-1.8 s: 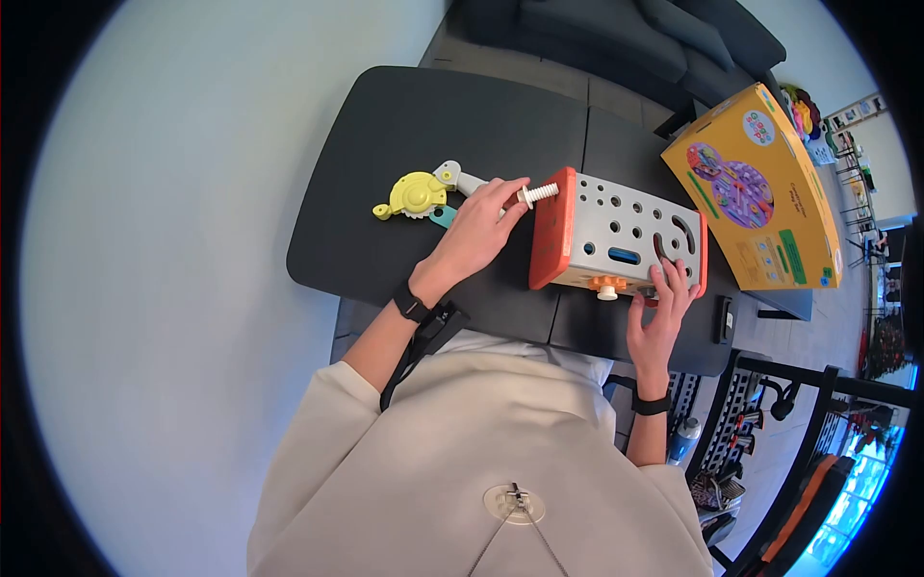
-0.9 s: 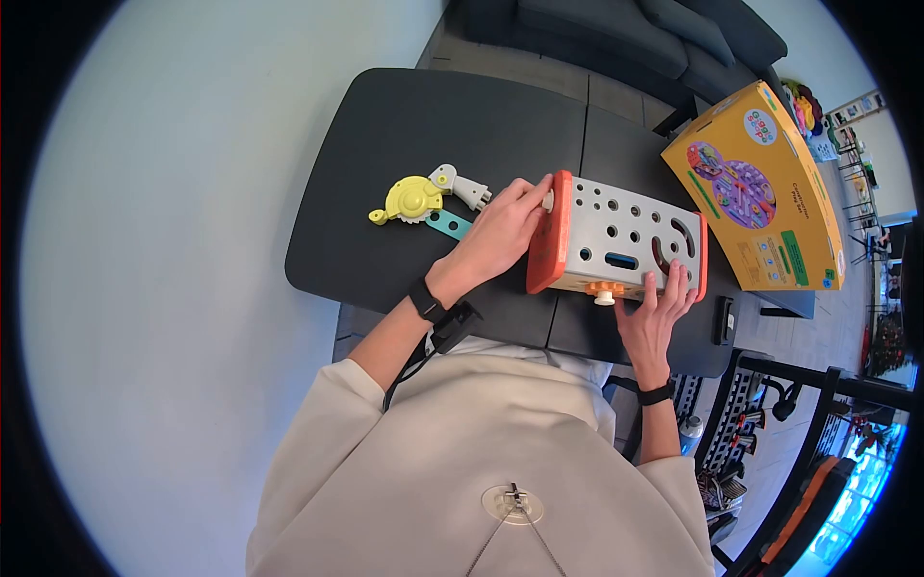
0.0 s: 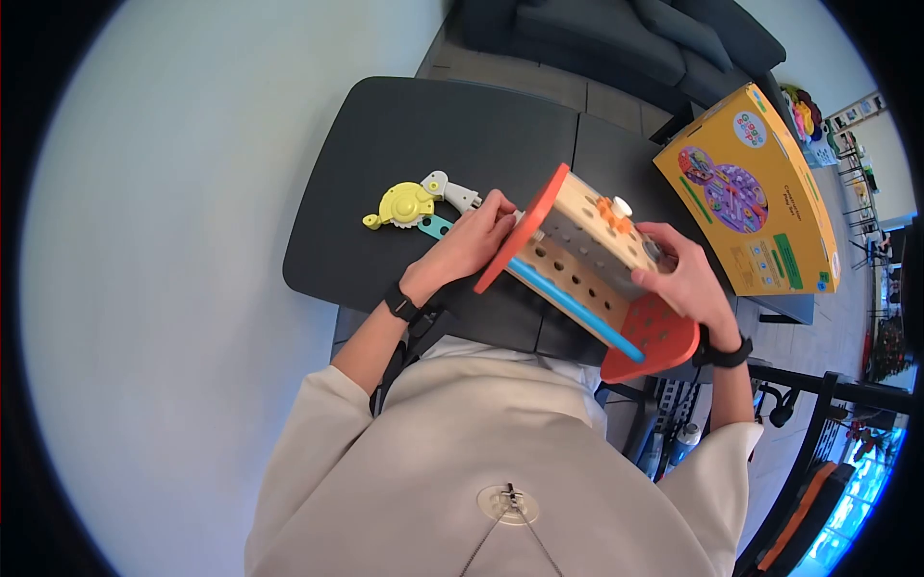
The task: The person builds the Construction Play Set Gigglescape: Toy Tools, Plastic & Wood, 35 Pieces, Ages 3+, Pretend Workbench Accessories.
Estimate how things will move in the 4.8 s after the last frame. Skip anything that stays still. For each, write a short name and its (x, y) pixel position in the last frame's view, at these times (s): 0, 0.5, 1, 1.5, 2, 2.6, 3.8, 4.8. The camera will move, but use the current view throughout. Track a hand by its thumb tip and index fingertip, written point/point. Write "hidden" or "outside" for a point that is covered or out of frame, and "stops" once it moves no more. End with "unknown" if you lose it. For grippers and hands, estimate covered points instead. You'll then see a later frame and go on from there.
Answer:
white toy bolt: (518, 218) (512, 267) (522, 263) (522, 263) (522, 263) (522, 263) (522, 281) (521, 281)
white toy nut: hidden (479, 232) (479, 232) (483, 237) (528, 296) (566, 293) (556, 282) (547, 286)
left hand: (511, 210)/(509, 205) (492, 253)/(489, 254) (484, 252)/(488, 248) (482, 238)/(476, 224) (521, 295)/(532, 275) (525, 304)/(540, 266) (516, 273)/(513, 277) (515, 276)/(514, 282)
right hand: (634, 269)/(641, 228) (616, 226)/(611, 239) (628, 213)/(619, 216) (640, 311)/(636, 298) (547, 311)/(551, 296) (559, 306)/(570, 287) (565, 282)/(567, 274) (551, 280)/(550, 275)

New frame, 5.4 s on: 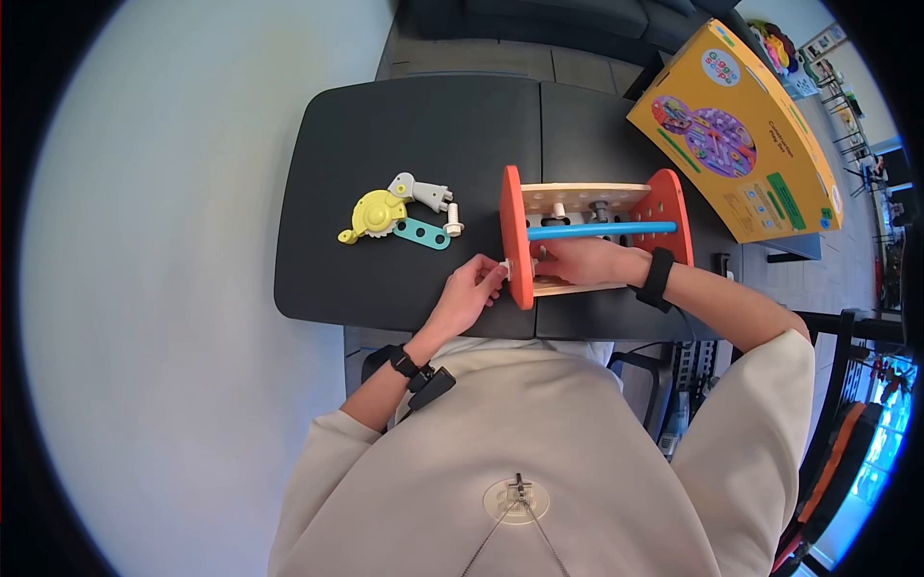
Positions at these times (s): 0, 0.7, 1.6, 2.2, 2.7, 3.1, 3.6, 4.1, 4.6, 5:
right hand: (538, 267)/(532, 256) (536, 266)/(530, 258) (535, 270)/(532, 265) (532, 268)/(534, 257) (530, 257)/(537, 249) (528, 258)/(536, 252) (524, 259)/(527, 251) (522, 270)/(519, 259) (518, 267)/(512, 262) (525, 267)/(527, 260)

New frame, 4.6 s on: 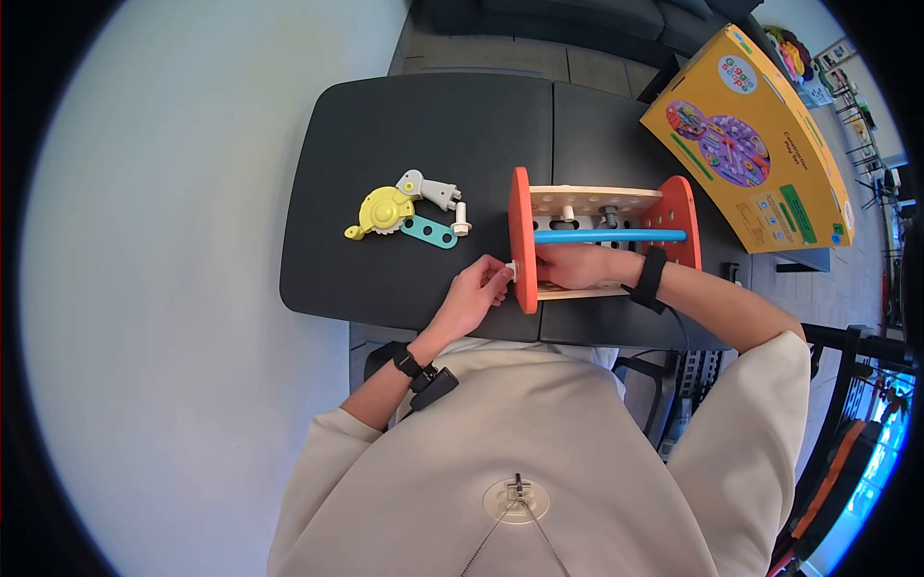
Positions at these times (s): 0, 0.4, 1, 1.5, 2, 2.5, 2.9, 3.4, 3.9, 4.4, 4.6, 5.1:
toy workbench with orange ends: (601, 239) (601, 238) (601, 239) (600, 236) (614, 211) (594, 205) (593, 205) (598, 211) stops
white toy bolt: (513, 271) (512, 271) (516, 271) (514, 265) (511, 219) (506, 164) stops
white toy bolt: (461, 221) (461, 221) (461, 221) (461, 221) (461, 221) (461, 221) (462, 223) (469, 225) (637, 280) (683, 237) stops
left hand: (507, 265)/(505, 273) (507, 265)/(505, 272) (504, 244)/(509, 231) (499, 215)/(519, 216) (460, 195)/(476, 159) (499, 225)/(498, 183) (457, 227)/(460, 209) (474, 235)/(462, 225) (633, 286)/(620, 276) (650, 228)/(653, 220) (650, 229)/(665, 208) (653, 226)/(675, 200)
right hand: (524, 269)/(519, 264) (531, 270)/(534, 262) (666, 312)/(657, 308) (693, 221)/(664, 231) (755, 222)/(712, 192) (690, 237)/(683, 202) (679, 245)/(685, 210) (687, 262)/(697, 230) (634, 300)/(646, 269) (696, 246)/(691, 220) (696, 245)/(684, 217) (707, 246)/(680, 230)

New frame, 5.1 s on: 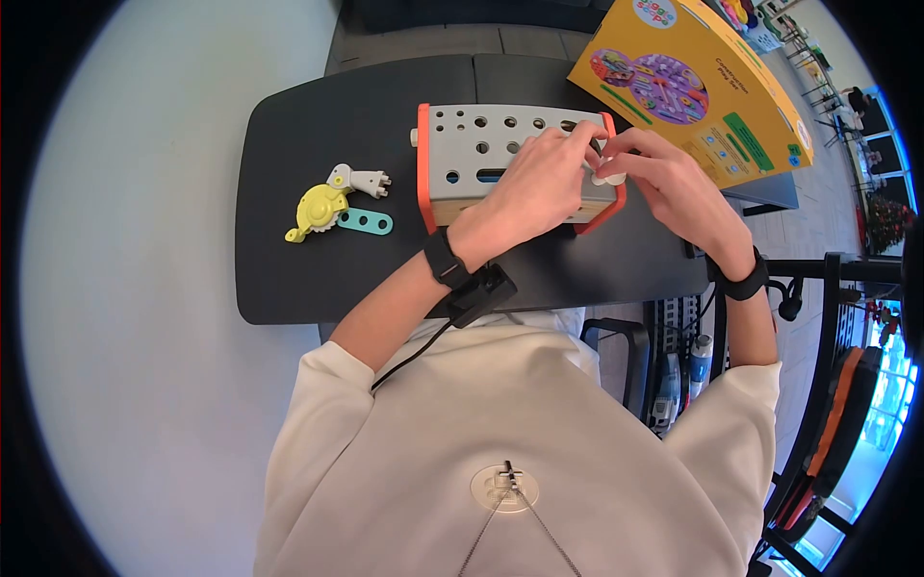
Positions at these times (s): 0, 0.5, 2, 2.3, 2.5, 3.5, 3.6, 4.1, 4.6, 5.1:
left hand: (580, 169)/(600, 139) (587, 167)/(604, 138) (598, 180)/(613, 125) (602, 181)/(611, 121) (597, 180)/(611, 121) (612, 196)/(614, 114) (613, 193)/(610, 108) (610, 191)/(607, 103) (607, 191)/(603, 97) (595, 188)/(596, 97)
right hand: (643, 179)/(607, 166) (639, 177)/(607, 160) (621, 180)/(611, 168) (613, 175)/(611, 157) (621, 180)/(619, 163) (610, 164)/(613, 150) (612, 160)/(613, 144) (607, 166)/(611, 157) (604, 174)/(601, 140) (613, 181)/(609, 166)

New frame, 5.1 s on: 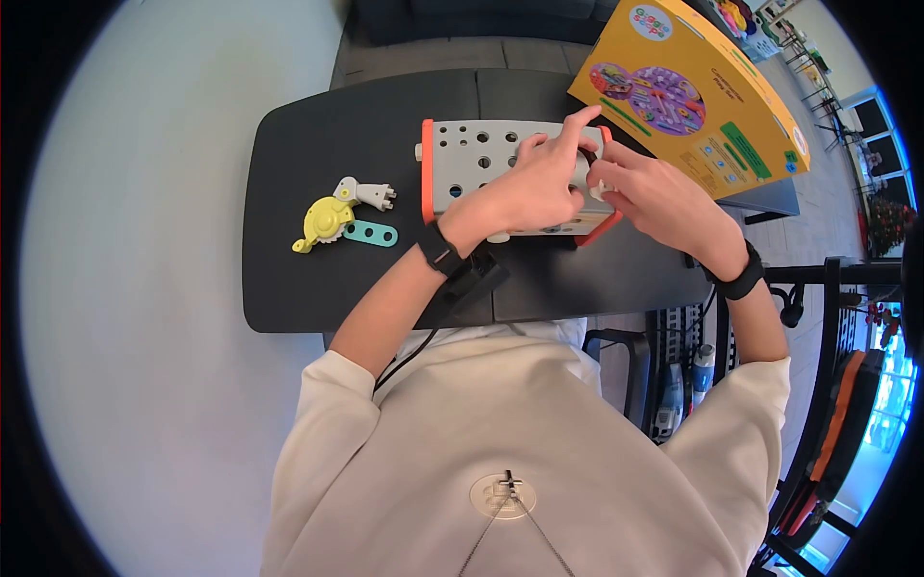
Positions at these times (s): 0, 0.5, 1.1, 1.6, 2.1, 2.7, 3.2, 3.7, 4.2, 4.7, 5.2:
yellow and gray toy circular saw: (335, 215) (335, 215) (335, 215) (335, 215) (335, 215) (335, 215) (335, 215) (335, 215) (329, 210) (345, 193) (337, 158)
left hand: (593, 201)/(593, 111) (595, 195)/(592, 108) (585, 201)/(597, 119) (585, 197)/(595, 119) (573, 190)/(596, 121) (574, 187)/(598, 121) (568, 188)/(590, 118) (572, 185)/(586, 115) (330, 217)/(319, 186) (337, 223)/(314, 196) (314, 189)/(306, 173)
right hand: (610, 194)/(607, 180) (619, 185)/(619, 173) (600, 191)/(603, 172) (619, 191)/(626, 184) (613, 189)/(621, 177) (598, 192)/(605, 173) (594, 188)/(609, 173) (591, 192)/(609, 184) (588, 190)/(605, 180) (592, 188)/(611, 181) (601, 184)/(620, 174)

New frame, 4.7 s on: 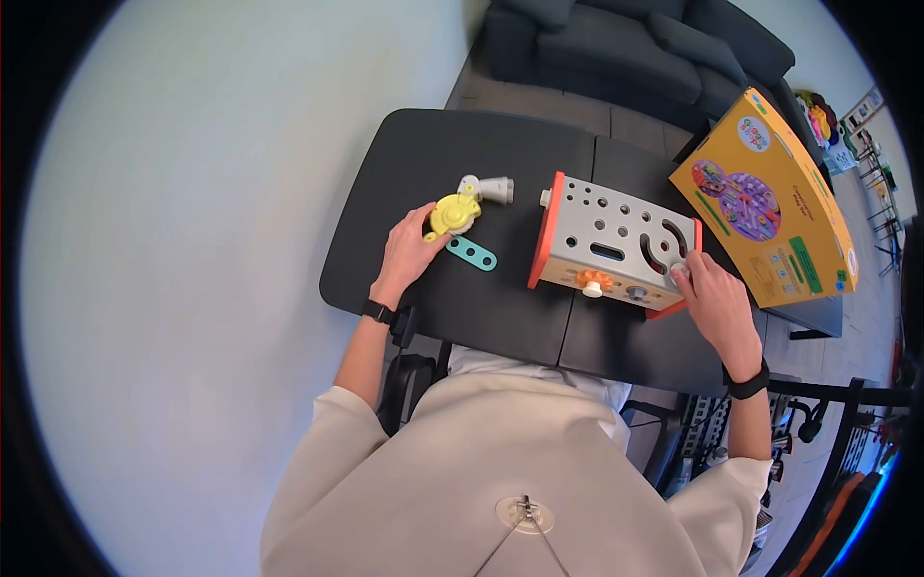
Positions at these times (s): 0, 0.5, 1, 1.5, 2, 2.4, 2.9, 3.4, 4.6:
yellow and gray toy circular saw: (461, 209) (464, 176) (560, 141) (587, 160) (584, 197) (587, 203) (585, 210) (587, 200) (589, 198)
teal three-hole strip: (471, 252) (471, 252) (471, 252) (471, 252) (471, 252) (471, 252) (471, 252) (471, 252) (578, 247)
left hand: (445, 232)/(431, 201) (436, 195)/(431, 179) (517, 152)/(529, 111) (548, 194)/(593, 163) (599, 158)/(609, 136) (665, 130)/(667, 135) (661, 142)/(646, 165) (620, 124)/(625, 148) (563, 247)/(575, 217)
right hand: (678, 270)/(694, 268) (688, 268)/(703, 263) (658, 186)/(662, 160) (591, 170)/(576, 133) (595, 192)/(577, 151) (599, 198)/(584, 172) (614, 192)/(606, 194) (599, 184)/(582, 166) (597, 270)/(612, 243)

